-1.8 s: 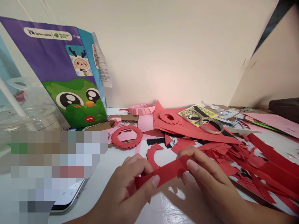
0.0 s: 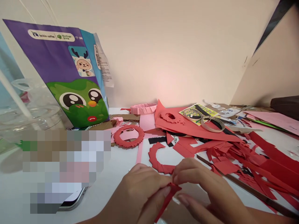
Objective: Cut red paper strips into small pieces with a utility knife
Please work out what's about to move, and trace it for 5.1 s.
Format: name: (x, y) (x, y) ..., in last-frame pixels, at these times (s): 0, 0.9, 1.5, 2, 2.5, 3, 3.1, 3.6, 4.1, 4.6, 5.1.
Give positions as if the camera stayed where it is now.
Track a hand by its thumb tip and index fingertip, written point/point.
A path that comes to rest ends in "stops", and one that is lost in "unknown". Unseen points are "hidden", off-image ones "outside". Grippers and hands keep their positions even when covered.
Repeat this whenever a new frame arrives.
folded red paper strip: (168, 197) (166, 152) (166, 161) (165, 160) (165, 163) (163, 161) (163, 161) (165, 163) (167, 163) (169, 165) (184, 171)
left hand: (166, 186)/(170, 208) (154, 157)/(146, 152) (155, 157)/(158, 167) (152, 156)/(156, 162) (160, 156)/(160, 164) (158, 155)/(159, 162) (158, 155)/(158, 163) (158, 155)/(154, 175) (157, 159)/(154, 176) (161, 164)/(161, 179) (173, 176)/(171, 190)
right hand: (181, 191)/(175, 187) (184, 151)/(185, 155) (177, 161)/(174, 165) (178, 163)/(179, 176) (181, 156)/(187, 175) (181, 156)/(175, 154) (182, 157)/(175, 155) (180, 153)/(182, 169) (186, 148)/(188, 166) (181, 156)/(188, 172) (174, 184)/(167, 173)

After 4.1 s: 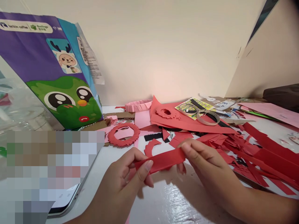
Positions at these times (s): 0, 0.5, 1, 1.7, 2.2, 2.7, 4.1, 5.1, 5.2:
folded red paper strip: (161, 161) (163, 162) (178, 167) (171, 168) (177, 203) (153, 176) (159, 185) stops
left hand: (150, 157)/(148, 175) (155, 162)/(155, 178) (167, 174)/(165, 188) (164, 177)/(163, 200) (166, 180)/(169, 190) (157, 165)/(166, 178) (161, 183)/(164, 194) (158, 184)/(162, 194) (157, 183)/(163, 194)
right hand: (180, 144)/(182, 162) (175, 153)/(182, 168) (168, 182)/(161, 171) (170, 182)/(162, 180) (174, 178)/(171, 191) (173, 180)/(167, 178) (173, 183)/(167, 186) (174, 184)/(167, 192) (174, 181)/(168, 190)

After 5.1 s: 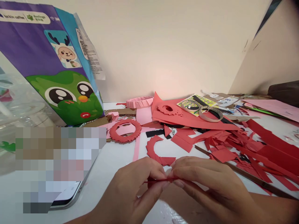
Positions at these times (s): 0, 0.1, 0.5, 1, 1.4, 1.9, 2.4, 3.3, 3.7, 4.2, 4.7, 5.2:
folded red paper strip: (161, 180) (161, 180) (166, 173) (163, 157) (165, 158) (165, 158) (163, 156) (153, 187) (158, 186) (160, 180) (163, 190) (164, 188)
left hand: (160, 178)/(165, 188) (159, 177)/(166, 189) (168, 171)/(170, 192) (160, 157)/(163, 160) (158, 158)/(165, 180) (164, 156)/(170, 175) (156, 152)/(164, 146) (159, 169)/(167, 167) (166, 179)/(163, 163) (165, 176)/(159, 161) (172, 180)/(171, 209) (169, 178)/(164, 211)
right hand: (177, 179)/(170, 187) (177, 176)/(171, 185) (179, 162)/(178, 172) (174, 154)/(179, 167) (173, 151)/(175, 166) (173, 144)/(187, 165) (167, 147)/(163, 144) (163, 178)/(158, 172) (170, 177)/(165, 170) (176, 159)/(175, 172) (180, 177)/(181, 192) (181, 179)/(179, 192)

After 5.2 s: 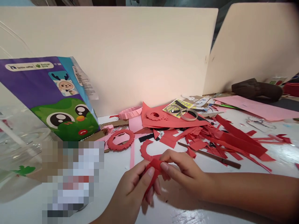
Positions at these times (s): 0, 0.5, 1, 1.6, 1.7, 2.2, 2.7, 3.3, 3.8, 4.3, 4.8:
folded red paper strip: (153, 173) (151, 179) (159, 218) (155, 221) (156, 219) (158, 219) outside (161, 196) stops
slim metal utility knife: (210, 156) (208, 153) (207, 150) (223, 165) (222, 180) (195, 196) (182, 203) (189, 206) (188, 207) (189, 204) (185, 195)
left hand: (156, 166)/(155, 189) (157, 164)/(153, 169) (161, 185)/(165, 179) (156, 190)/(165, 201) (158, 189)/(166, 198) (157, 200)/(164, 201) (150, 198)/(166, 192) (165, 212)/(173, 201) (169, 218)/(172, 204) (168, 217)/(172, 207) (168, 218)/(174, 210)
right hand: (161, 163)/(163, 174) (181, 147)/(179, 152) (224, 156)/(205, 143) (228, 169)/(214, 165) (234, 184)/(208, 174) (246, 218)/(194, 199) outside/(180, 204) (213, 223)/(178, 203) outside/(180, 203) (215, 220)/(181, 201) (200, 206)/(178, 193)

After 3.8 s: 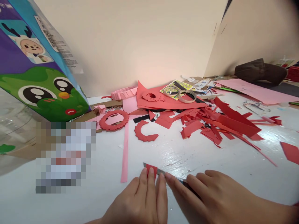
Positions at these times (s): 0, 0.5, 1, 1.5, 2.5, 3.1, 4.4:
folded red paper strip: (151, 171) (152, 171) (150, 171) (150, 170) (156, 185) (156, 179) (170, 189)
slim metal utility knife: (177, 179) (178, 177) (175, 169) (174, 164) (172, 143) (200, 161) (200, 161)
left hand: (158, 189)/(161, 177) (157, 189)/(162, 180) (157, 189)/(163, 182) (159, 191)/(165, 184) (157, 199)/(152, 184) (138, 194)/(157, 180) (155, 172)/(162, 168)
right hand: (189, 195)/(169, 177) (200, 189)/(171, 175) (188, 177)/(168, 168) (182, 166)/(167, 158) (166, 164)/(161, 165) (198, 141)/(188, 138) (172, 167)/(174, 176)

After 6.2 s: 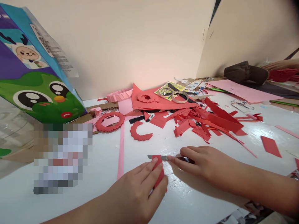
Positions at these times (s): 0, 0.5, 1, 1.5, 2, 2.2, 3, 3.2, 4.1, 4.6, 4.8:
folded red paper strip: (159, 172) (160, 170) (158, 172) (160, 173) (158, 178) (158, 178) (153, 194) (151, 191) (155, 187) (148, 173) (150, 176)
slim metal utility knife: (175, 159) (178, 156) (178, 155) (174, 148) (173, 147) (173, 146) (173, 146) (173, 146) (173, 146) (182, 149) (178, 160)
small red paper piece: hidden hidden hidden hidden (146, 150) (135, 152) (141, 153) stops
left hand: (159, 186)/(166, 178) (162, 186)/(167, 177) (160, 189)/(167, 182) (163, 189)/(168, 182) (140, 167)/(153, 160) (142, 167)/(139, 162) (156, 198)/(153, 177) (148, 189)/(152, 180) (148, 172)/(160, 163) (144, 157)/(148, 159) (144, 161)/(152, 155)
right hand: (185, 165)/(170, 160) (187, 161)/(171, 155) (184, 158)/(171, 154) (182, 155)/(169, 150) (177, 155)/(167, 147) (178, 154)/(167, 147) (179, 152)/(166, 147) (179, 152)/(166, 146) (179, 151)/(166, 146) (187, 149)/(177, 148) (186, 160)/(174, 160)

